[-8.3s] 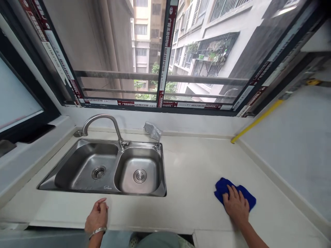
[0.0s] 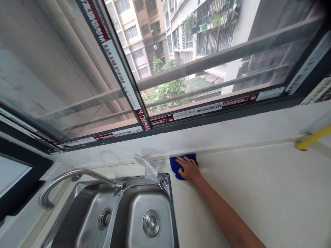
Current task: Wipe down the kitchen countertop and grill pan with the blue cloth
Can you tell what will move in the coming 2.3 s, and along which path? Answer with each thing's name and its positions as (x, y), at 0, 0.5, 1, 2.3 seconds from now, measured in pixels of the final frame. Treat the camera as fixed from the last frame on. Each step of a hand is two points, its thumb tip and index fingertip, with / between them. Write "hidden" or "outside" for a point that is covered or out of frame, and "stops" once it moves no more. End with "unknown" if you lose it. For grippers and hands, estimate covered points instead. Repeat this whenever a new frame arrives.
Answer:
blue cloth: (184, 165) (207, 189) outside outside
right hand: (181, 169)/(176, 160) (200, 192)/(197, 179) outside/(214, 241) outside

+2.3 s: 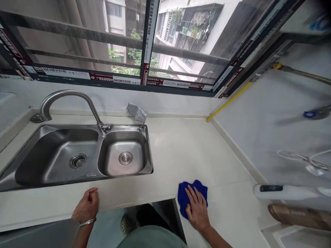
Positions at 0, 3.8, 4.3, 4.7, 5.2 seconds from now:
blue cloth: (192, 197) (156, 133) (172, 138) (190, 156) (200, 184)
right hand: (189, 205)/(186, 189) (152, 136)/(152, 129) (168, 139)/(169, 133) (184, 157)/(187, 150) (193, 185)/(197, 176)

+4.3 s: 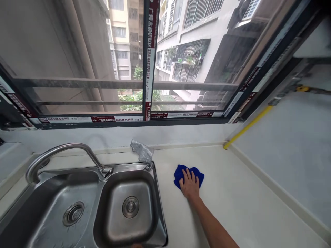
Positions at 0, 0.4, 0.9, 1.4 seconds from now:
blue cloth: (188, 178) (218, 208) outside hidden
right hand: (183, 179)/(184, 170) (210, 210)/(212, 197) outside unknown

